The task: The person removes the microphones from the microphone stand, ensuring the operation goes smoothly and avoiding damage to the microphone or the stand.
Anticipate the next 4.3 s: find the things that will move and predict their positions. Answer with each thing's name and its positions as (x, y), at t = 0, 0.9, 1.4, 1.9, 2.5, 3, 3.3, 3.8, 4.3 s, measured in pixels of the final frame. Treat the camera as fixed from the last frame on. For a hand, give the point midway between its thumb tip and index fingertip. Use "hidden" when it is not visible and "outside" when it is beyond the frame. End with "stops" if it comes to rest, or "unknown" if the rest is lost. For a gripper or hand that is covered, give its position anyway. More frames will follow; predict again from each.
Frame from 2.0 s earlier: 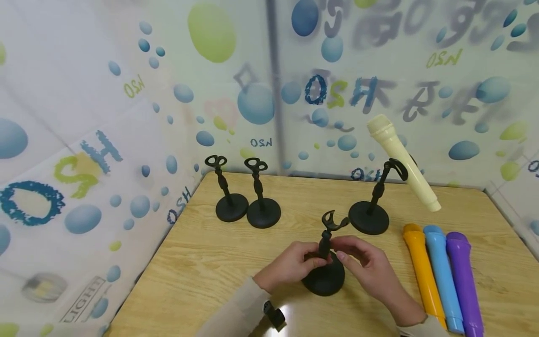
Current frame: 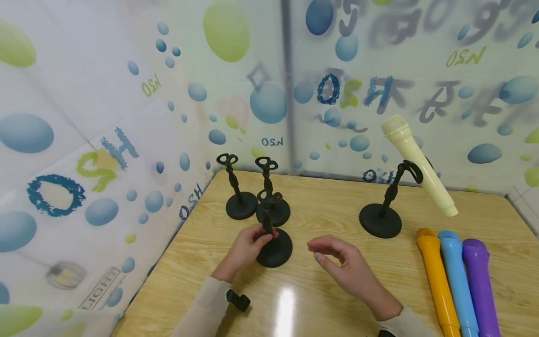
black microphone stand: (269, 230) (241, 229) (231, 230) (223, 223) stops
left hand: (270, 235) (242, 232) (232, 231) (223, 226) (225, 222) (225, 220) (222, 223) (219, 229) (234, 230)
right hand: (307, 250) (297, 252) (292, 253) (291, 253) (294, 248) (298, 245) (301, 243) (308, 241) (318, 240)

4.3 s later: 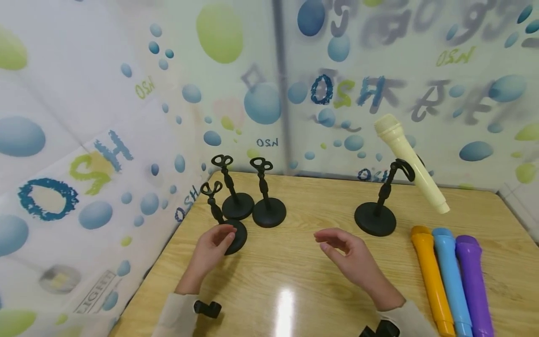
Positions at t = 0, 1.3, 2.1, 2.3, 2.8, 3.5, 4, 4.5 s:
black microphone stand: (382, 198) (382, 198) (382, 198) (382, 198) (383, 198) (381, 200) (377, 206) (374, 209)
cream toy microphone: (412, 162) (412, 162) (412, 162) (412, 162) (412, 162) (408, 167) (405, 173) (400, 177)
left hand: (230, 230) (282, 233) (302, 240) (303, 242) (305, 245) stops
right hand: (313, 239) (368, 224) (388, 205) (388, 201) (381, 197) (379, 199) (375, 204) (371, 209)

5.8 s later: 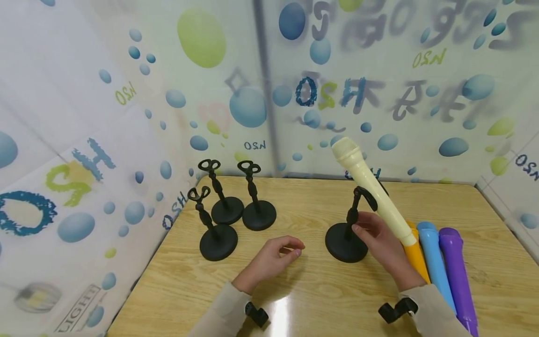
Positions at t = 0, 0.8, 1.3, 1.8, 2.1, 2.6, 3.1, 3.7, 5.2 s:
black microphone stand: (351, 220) (346, 227) (343, 232) (338, 237) (335, 240) (331, 245) (330, 247) (331, 247) (335, 253)
cream toy microphone: (373, 190) (368, 199) (363, 205) (358, 211) (355, 214) (351, 219) (348, 221) (349, 221) (348, 214)
left hand: (299, 250) (303, 249) (306, 249) (308, 251) (309, 252) (316, 256) (323, 259) (332, 255) (337, 264)
right hand: (350, 220) (346, 226) (343, 230) (337, 236) (333, 239) stops

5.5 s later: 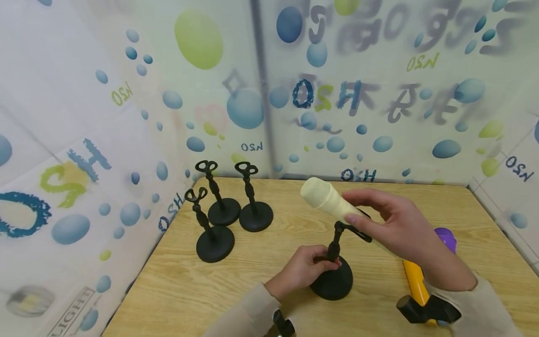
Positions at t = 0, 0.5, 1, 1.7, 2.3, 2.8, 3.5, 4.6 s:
cream toy microphone: (345, 212) (342, 208) (341, 207) (338, 207) (333, 204) (327, 200) (316, 195) (301, 186)
right hand: (340, 207) (331, 208) (330, 207) (326, 206) (320, 203) (314, 199) (303, 193) (287, 184)

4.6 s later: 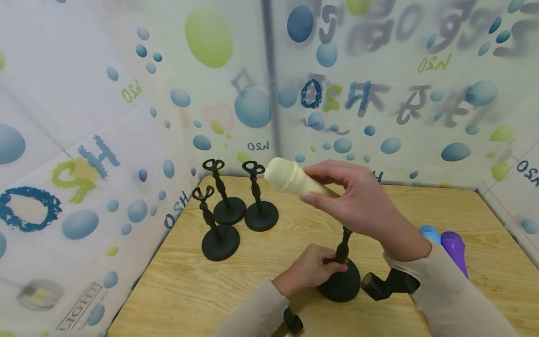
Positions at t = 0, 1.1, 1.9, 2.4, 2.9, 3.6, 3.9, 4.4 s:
cream toy microphone: (312, 187) (304, 181) (296, 175) (295, 166) (321, 170) (359, 179) (381, 193) (405, 203)
right hand: (297, 185) (288, 179) (282, 172) (283, 165) (304, 166) (341, 173) (356, 174) (384, 177)

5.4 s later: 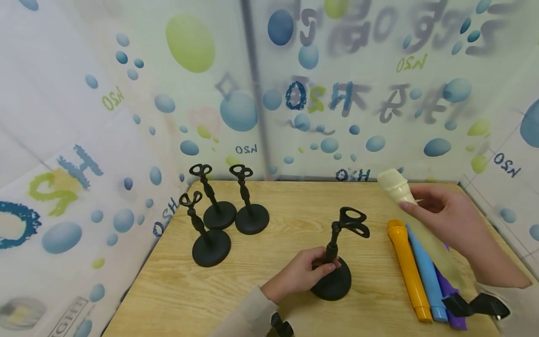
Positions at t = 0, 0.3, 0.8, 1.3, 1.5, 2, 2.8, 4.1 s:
cream toy microphone: (419, 223) (433, 234) (449, 249) (458, 258) (461, 262) (467, 269) (471, 276) (468, 280)
right hand: (398, 198) (412, 206) (434, 218) (452, 226) (456, 230) (465, 239) (468, 250) (464, 257)

